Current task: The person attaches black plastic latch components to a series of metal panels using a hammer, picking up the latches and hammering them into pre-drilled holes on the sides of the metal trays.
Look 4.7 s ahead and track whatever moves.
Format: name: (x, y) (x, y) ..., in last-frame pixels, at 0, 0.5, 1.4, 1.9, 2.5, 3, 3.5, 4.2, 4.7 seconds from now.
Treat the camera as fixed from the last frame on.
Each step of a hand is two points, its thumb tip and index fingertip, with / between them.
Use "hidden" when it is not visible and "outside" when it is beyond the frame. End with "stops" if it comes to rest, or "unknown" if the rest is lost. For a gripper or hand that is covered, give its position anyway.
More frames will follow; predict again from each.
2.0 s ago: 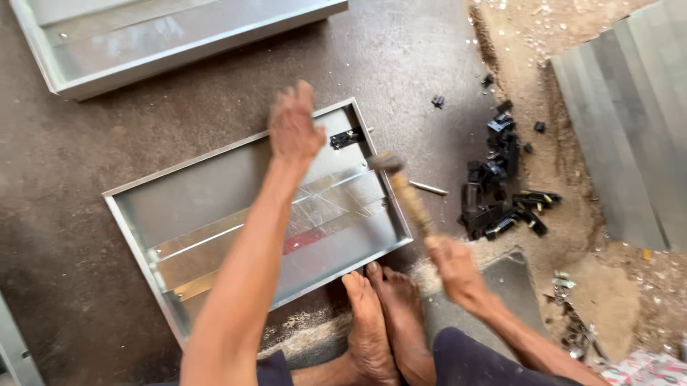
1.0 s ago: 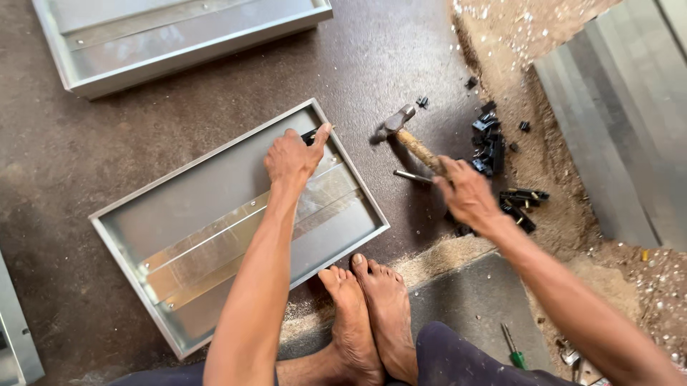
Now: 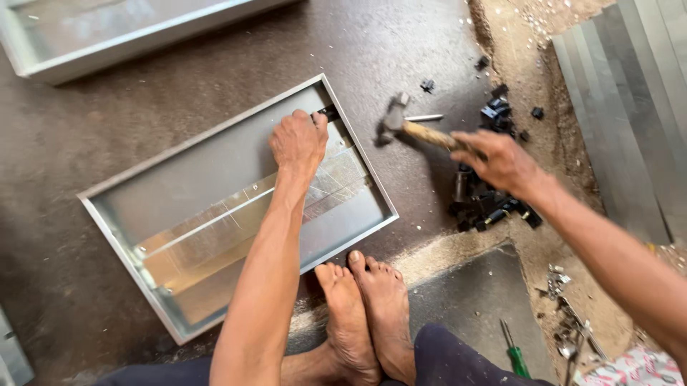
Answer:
ball-peen hammer with wooden handle: (429, 135) (451, 161) stops
shallow sheet-metal tray: (238, 209) (263, 206) (228, 156) stops
black latch with brass pin: (325, 114) (304, 102) (157, 246) stops
black latch with brass pin: hidden hidden hidden hidden (314, 166) (314, 167) (319, 169) (319, 173) (332, 166)
left hand: (323, 112)/(305, 126) (338, 247)/(309, 214) (314, 228)/(296, 218) (361, 236)/(356, 227) (307, 192)/(312, 166) (305, 174)/(308, 164) (306, 171)/(313, 166) (314, 181)/(310, 170) (326, 177)/(321, 163)
right hand: (455, 156)/(452, 135) (394, 219)/(398, 193) (457, 220)/(471, 200) (480, 232)/(486, 217) (483, 99)/(486, 93) (429, 116)/(425, 118) (352, 161)/(348, 155) (352, 160)/(348, 145) (349, 177)/(355, 170)

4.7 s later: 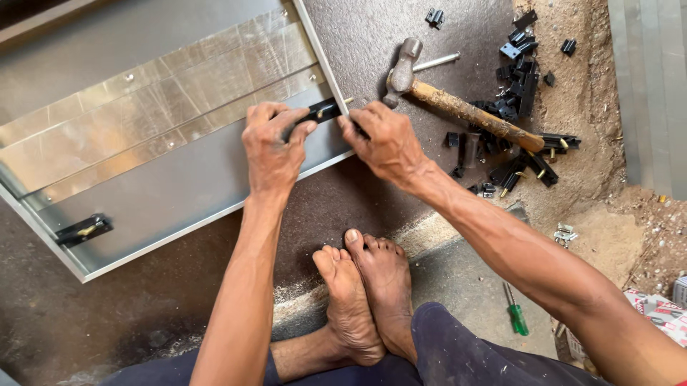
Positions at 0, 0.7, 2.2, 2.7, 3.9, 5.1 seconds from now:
ball-peen hammer with wooden handle: (456, 106) (444, 101) (440, 170) (400, 129) (452, 127) (470, 190)
black latch with brass pin: (320, 113) (321, 109) (334, 105) stops
thin steel punch rod: (436, 62) (436, 62) (324, 82) (326, 93) hidden hidden
short thick steel cylinder: (468, 150) (468, 150) (468, 150) (468, 150) (333, 80) (413, 124)
left hand: (313, 126)/(306, 110) (326, 125)/(307, 115) (328, 89)/(332, 75) (327, 94)/(330, 82) (327, 85)/(331, 65) (341, 113)/(327, 98)
right hand: (341, 125)/(348, 117) (473, 152)/(479, 149) (460, 217)/(461, 234) (439, 184)/(440, 195) (472, 192)/(464, 214) (480, 228)/(490, 233)

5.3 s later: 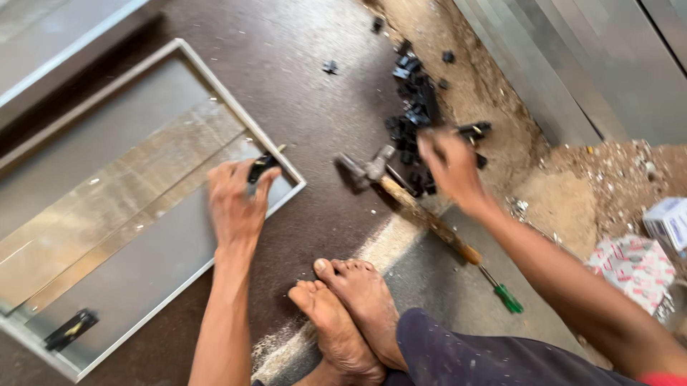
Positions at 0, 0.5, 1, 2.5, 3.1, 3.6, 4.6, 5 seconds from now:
ball-peen hammer with wooden handle: (413, 209) (413, 209) (413, 209) (338, 165) (355, 162) (340, 175) (340, 217) (388, 307)
shallow sheet-metal tray: (123, 209) (129, 195) (124, 200) (134, 212) (141, 205) (137, 199) (124, 199) (158, 226)
black latch with brass pin: (71, 330) (71, 330) (31, 331) (99, 322) (99, 322) (99, 322) (99, 322) (87, 332)
black latch with brass pin: (263, 165) (263, 165) (252, 120) (268, 140) (268, 140) (268, 140) (257, 140) (287, 193)
left hand: (282, 177)/(253, 162) (270, 220)/(245, 202) (255, 194)/(232, 184) (279, 199)/(269, 197) (252, 130)/(241, 132) (253, 122)/(237, 136) (262, 133)/(238, 134) (212, 286)/(223, 268)
right hand: (422, 148)/(421, 145) (394, 118)/(396, 116) (328, 174)/(316, 158) (375, 206)/(390, 223) (380, 215)/(384, 223) (367, 211)/(377, 226) (358, 224)/(355, 201) (304, 229)/(295, 216)

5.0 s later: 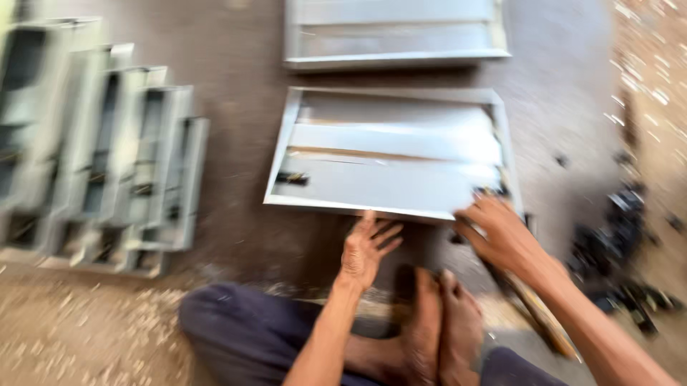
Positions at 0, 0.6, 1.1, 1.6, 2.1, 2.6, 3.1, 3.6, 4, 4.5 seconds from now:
shallow sheet-metal tray: (389, 152) outside hidden hidden hidden hidden hidden hidden hidden hidden
shallow sheet-metal tray: (395, 21) (395, 21) (395, 21) (395, 21) outside (310, 166) (367, 160) (367, 160) (367, 160) (322, 173)
black latch with brass pin: (292, 179) outside hidden hidden hidden hidden hidden hidden hidden hidden
black latch with brass pin: (489, 193) (59, 44) hidden hidden hidden hidden hidden hidden hidden hidden
black latch with brass pin: hidden hidden hidden hidden hidden hidden (478, 259) (410, 152) (415, 155) (423, 152)
left hand: (367, 216)/(373, 212) outside/(17, 218) unknown
right hand: (454, 229)/(452, 217) (300, 88)/(292, 64) unknown

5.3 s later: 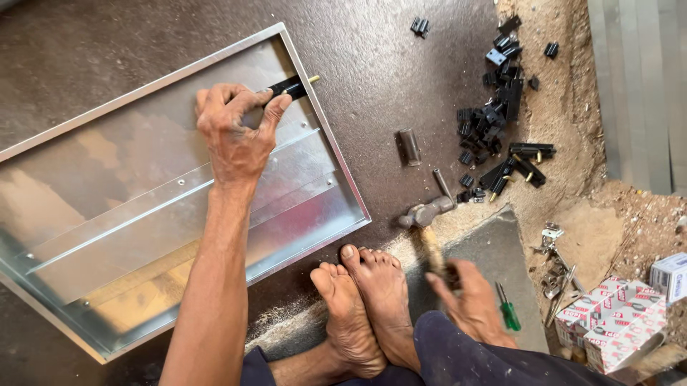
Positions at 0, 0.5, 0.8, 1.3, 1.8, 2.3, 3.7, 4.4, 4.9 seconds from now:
ball-peen hammer with wooden handle: (432, 249) (381, 142) (340, 104) (506, 81) (450, 97) (450, 97) (365, 86) (544, 111) (468, 77)
shallow sheet-metal tray: (172, 198) (172, 198) (172, 198) (172, 198) (172, 198) (172, 183) (178, 186) stops
black latch with brass pin: (286, 90) (294, 97) (284, 92) (308, 80) stops
thin steel punch rod: (442, 184) (438, 189) (436, 192) (432, 196) (254, 89) (279, 46) (281, 60) (455, 117) (455, 117)
short thick steel cylinder: (408, 148) (408, 148) (408, 148) (408, 148) (408, 148) (408, 148) (408, 148) (388, 57) (309, 59)
left hand: (289, 102)/(269, 96) (285, 102)/(271, 101) (276, 103)/(268, 99) (416, 182)/(424, 175) (273, 89)/(270, 80) (288, 54)/(285, 40) (288, 54)/(287, 43) (398, 70)/(398, 57) (305, 57)/(308, 38)
right hand: (433, 279)/(446, 265) (406, 189)/(410, 193) (379, 154)/(388, 167) (496, 144)/(486, 165) (368, 117)/(379, 107) (321, 103)/(330, 105) (417, 147)/(423, 160) (538, 175)/(519, 199) (478, 160)/(463, 182)

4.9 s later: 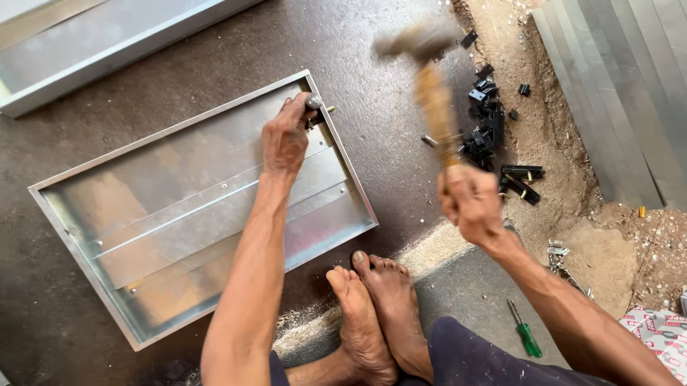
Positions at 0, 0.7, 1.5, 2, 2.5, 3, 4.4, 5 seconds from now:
ball-peen hammer with wooden handle: (435, 107) (373, 131) (461, 224) (461, 224) (461, 224) (445, 208) (354, 149) (371, 151)
shallow sheet-metal tray: (204, 209) (204, 209) (204, 209) (208, 225) (219, 220) (202, 198) (224, 197) (225, 193)
black latch with brass pin: (315, 118) (315, 118) (315, 118) (313, 119) (302, 120) (294, 120) (306, 104) (306, 104)
short thick steel cylinder: (311, 104) (315, 100) hidden hidden (421, 179) (457, 166) stops
left hand: (309, 105)/(311, 90) (304, 105)/(305, 90) (300, 184)/(291, 186) (297, 279)/(287, 278) (319, 253)/(301, 267) (249, 177)/(232, 200) (298, 107)/(261, 69) (296, 105)/(261, 59)
right hand: (455, 174)/(447, 196) (410, 169)/(411, 182) (458, 54)/(455, 48) (387, 110)/(389, 107) (412, 173)/(412, 163) (456, 229)/(466, 214) (398, 194)/(404, 209) (402, 197)/(407, 211)

